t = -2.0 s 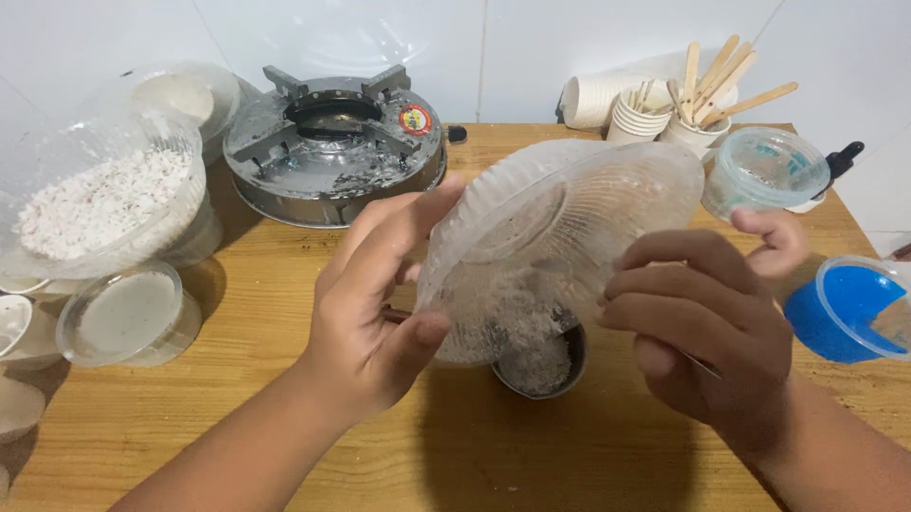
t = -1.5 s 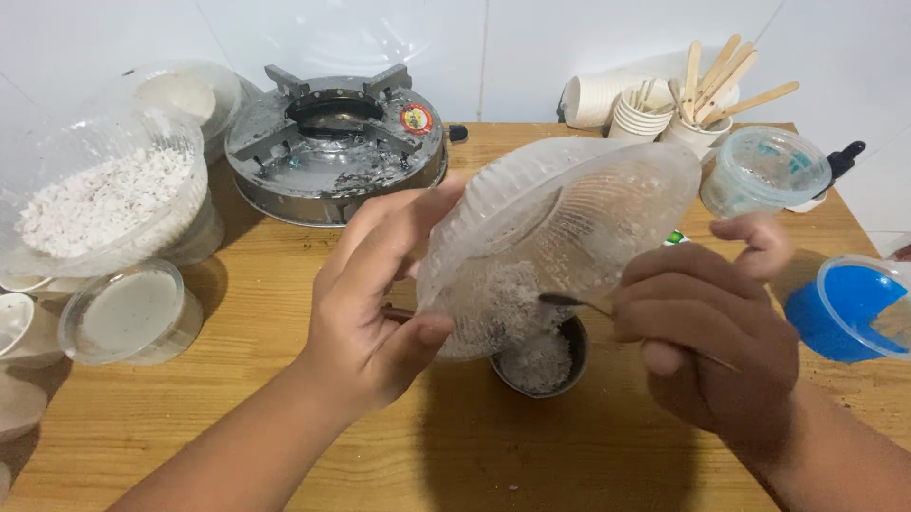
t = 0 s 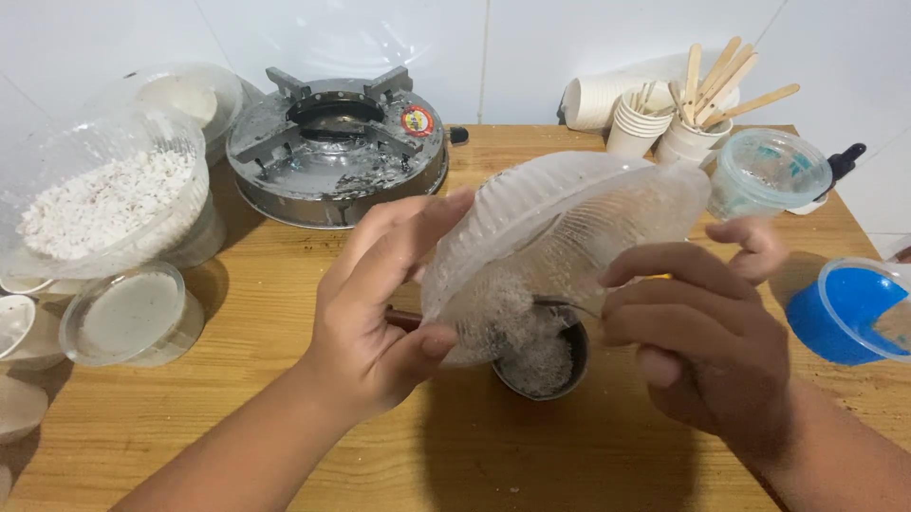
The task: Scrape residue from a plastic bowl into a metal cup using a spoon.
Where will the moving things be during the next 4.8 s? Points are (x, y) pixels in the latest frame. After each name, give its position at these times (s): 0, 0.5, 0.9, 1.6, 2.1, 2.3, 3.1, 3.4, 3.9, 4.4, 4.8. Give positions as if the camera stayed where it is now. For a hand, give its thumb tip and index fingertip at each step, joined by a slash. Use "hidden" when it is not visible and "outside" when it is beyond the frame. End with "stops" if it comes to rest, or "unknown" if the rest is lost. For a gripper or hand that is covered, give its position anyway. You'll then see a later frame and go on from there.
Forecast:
metal spoon: (623, 326) (630, 327) (649, 330) (634, 348) (628, 349) (607, 344) (649, 337) (638, 337) (608, 355) (609, 332) (608, 337)
left hand: (439, 340)/(455, 202) (442, 339)/(453, 202) (439, 338)/(448, 199) (444, 342)/(451, 204) (447, 358)/(458, 214) (446, 357)/(460, 216) (440, 348)/(451, 208) (446, 349)/(456, 210) (453, 353)/(461, 216) (448, 347)/(456, 211) (449, 343)/(457, 210)
right hand: (653, 353)/(611, 343) (648, 348)/(620, 342) (661, 368)/(639, 343) (637, 376)/(627, 362) (638, 354)/(604, 352) (621, 352)/(590, 339) (656, 372)/(632, 355) (649, 364)/(613, 348) (616, 380)/(580, 352) (625, 352)/(586, 332) (624, 364)/(586, 339)

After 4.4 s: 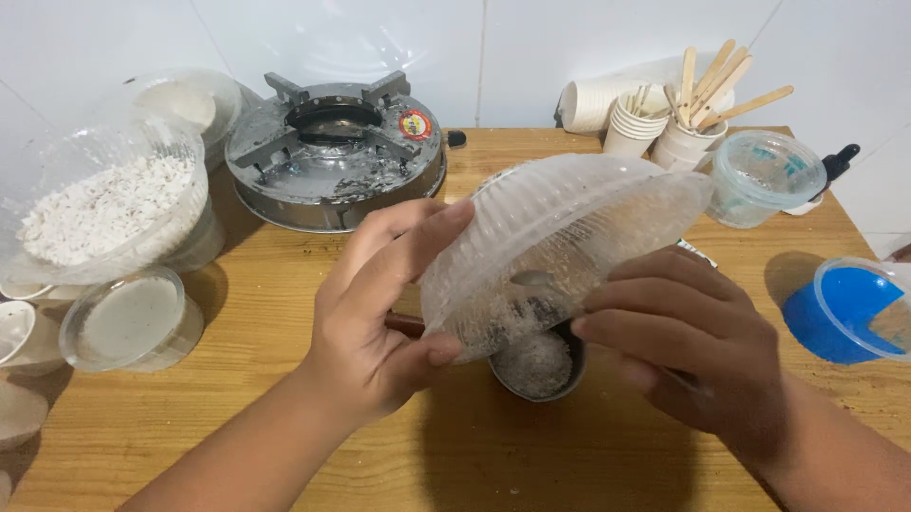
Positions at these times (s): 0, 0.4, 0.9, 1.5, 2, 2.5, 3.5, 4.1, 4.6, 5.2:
metal spoon: (605, 333) (604, 338) (590, 322) (599, 332) (621, 331) (620, 324) (629, 309) (601, 335) (658, 319) (621, 378)
left hand: (445, 348)/(452, 214) (445, 344)/(454, 212) (444, 338)/(450, 207) (445, 336)/(448, 204) (446, 336)/(447, 204) (443, 337)/(452, 207) (435, 330)/(453, 205) (437, 325)/(454, 206) (439, 352)/(448, 214) (416, 329)/(425, 202)
right hand: (621, 352)/(582, 333) (620, 364)/(583, 340) (619, 344)/(577, 332) (627, 359)/(580, 344) (660, 350)/(602, 370) (656, 331)/(619, 363) (656, 323)/(614, 341) (614, 351)/(572, 328) (648, 340)/(629, 316) (602, 404)/(598, 364)

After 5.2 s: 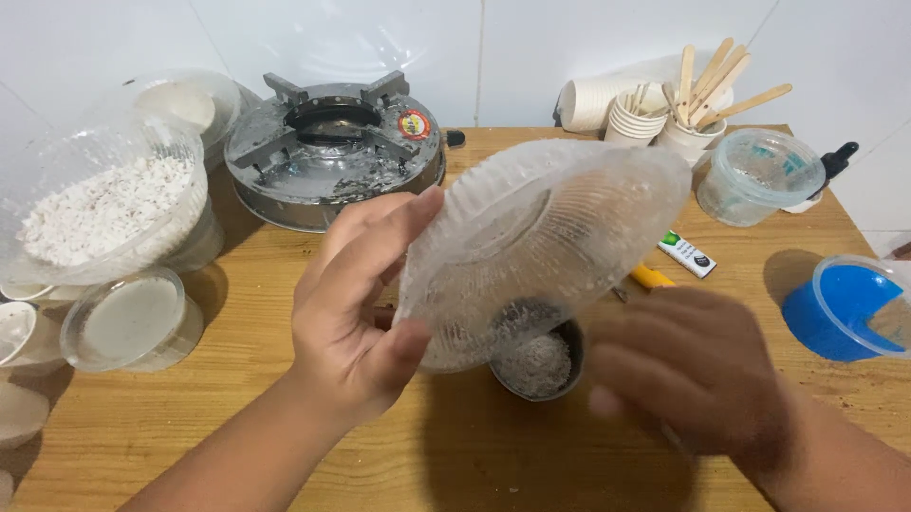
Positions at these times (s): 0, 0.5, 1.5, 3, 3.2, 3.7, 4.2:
clear ribbed plastic bowl: (538, 250) (516, 235) (499, 221) (540, 248) (530, 235) (531, 245) (548, 246)
metal spoon: (619, 377) (593, 392) (619, 379) (553, 367) (559, 353) (557, 358) (593, 296)
left hand: (413, 329)/(422, 202) (385, 318)/(391, 189) (370, 298)/(371, 174) (401, 286)/(420, 185) (396, 268)/(420, 171) (403, 265)/(423, 179) (405, 261)/(432, 189)
right hand: (600, 403)/(597, 363) (577, 431)/(579, 385) (612, 432)/(601, 376) (579, 406)/(526, 375) (587, 392)/(526, 358) (575, 385)/(531, 369) (632, 357)/(579, 297)

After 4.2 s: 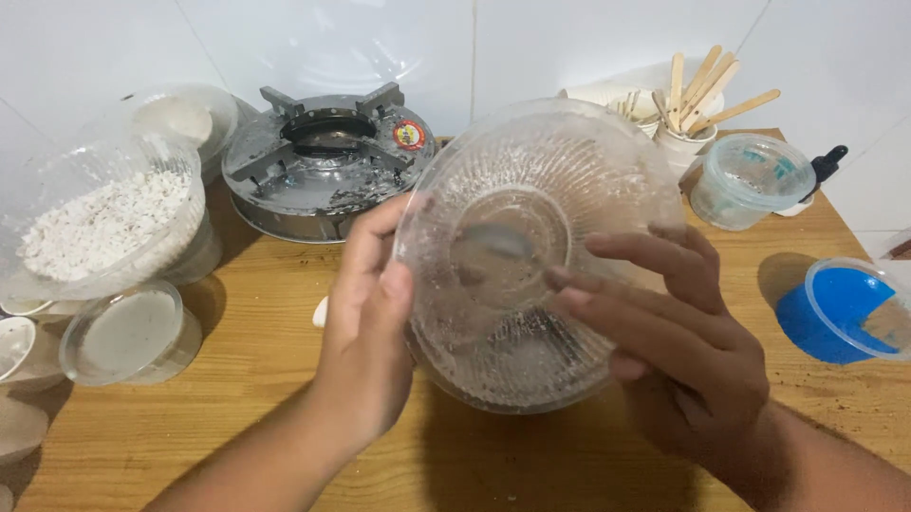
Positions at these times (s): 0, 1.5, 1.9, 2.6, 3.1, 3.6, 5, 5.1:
clear ribbed plastic bowl: (538, 255) (522, 248) (518, 247) (519, 248) (513, 243) (533, 238) stops
metal spoon: (584, 303) (567, 336) (564, 365) (558, 367) (606, 348) (554, 356) (587, 368) (606, 357)
left hand: (397, 272)/(424, 200) (390, 266)/(418, 181) (384, 265)/(417, 173) (374, 268)/(415, 167) (368, 261)/(405, 198) (403, 293)/(413, 177) (380, 288)/(421, 168) (382, 288)/(420, 168)
right hand: (623, 363)/(570, 304) (617, 375)/(551, 344) (620, 403)/(552, 379) (612, 404)/(551, 379) (634, 373)/(576, 364) (609, 392)/(543, 356) (608, 408)/(560, 383) (612, 392)/(557, 363)

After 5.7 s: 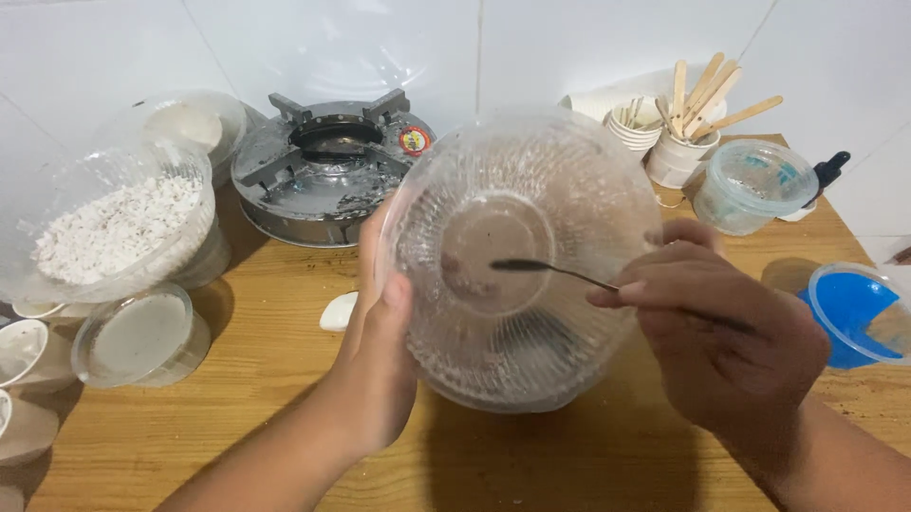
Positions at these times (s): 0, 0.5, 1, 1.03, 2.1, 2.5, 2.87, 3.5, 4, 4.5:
clear ribbed plastic bowl: (518, 259) (533, 292) (539, 286) (541, 285) (539, 280) (545, 282) (540, 285) (531, 269) (555, 267) (571, 283)
metal spoon: (621, 290) (570, 326) (575, 322) (578, 305) (585, 340) (588, 292) (601, 327) (591, 356) (622, 347) (634, 360)
left hand: (395, 280)/(423, 184) (406, 281)/(460, 201) (394, 298)/(461, 197) (397, 301)/(466, 196) (399, 298)/(445, 189) (410, 310)/(458, 199) (403, 312)/(453, 198) (429, 325)/(427, 202) (454, 338)/(438, 234) (471, 353)/(468, 273)
right hand: (646, 293)/(628, 298) (614, 342)/(550, 314) (620, 324)/(555, 308) (626, 315)/(560, 297) (632, 359)/(562, 349) (639, 336)/(581, 295) (647, 345)/(586, 323) (616, 379)/(570, 364) (654, 384)/(601, 360) (650, 373)/(598, 359)

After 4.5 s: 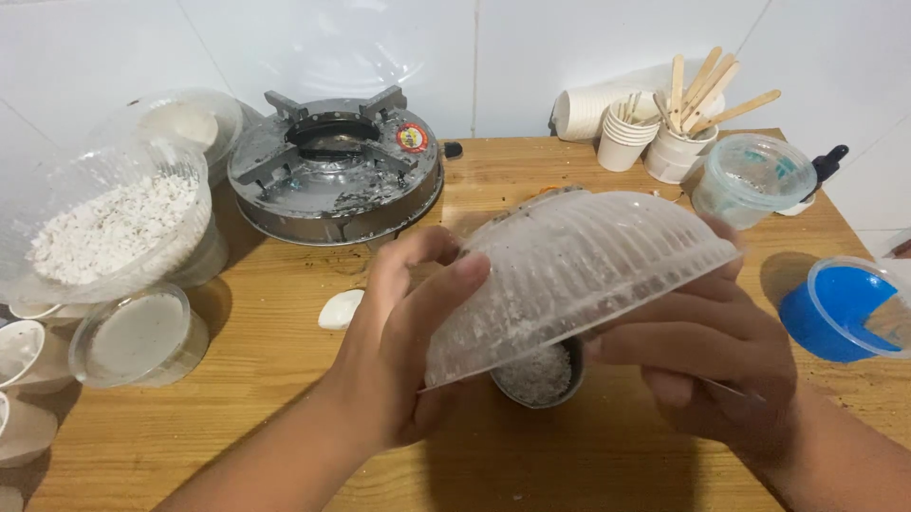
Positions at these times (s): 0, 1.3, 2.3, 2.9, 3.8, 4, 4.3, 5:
clear ribbed plastic bowl: (569, 276) (553, 259) (559, 255) (549, 247) (556, 253) (557, 254) (563, 256) (524, 233)
metal spoon: (633, 353) (628, 333) (612, 340) (593, 340) (630, 324) (620, 330) (632, 321) (676, 288)
left hand: (470, 348)/(466, 266) (465, 349)/(446, 244) (446, 421)/(429, 220) (458, 328)/(422, 201) (435, 378)/(435, 218) (430, 387)/(441, 221) (430, 395)/(444, 226) (404, 365)/(396, 192)
right hand: (650, 366)/(597, 352) (655, 359)/(593, 347) (639, 358)/(579, 347) (613, 354)/(564, 350) (633, 341)/(607, 351) (632, 347)/(596, 356) (638, 338)/(608, 351) (692, 279)/(644, 322)

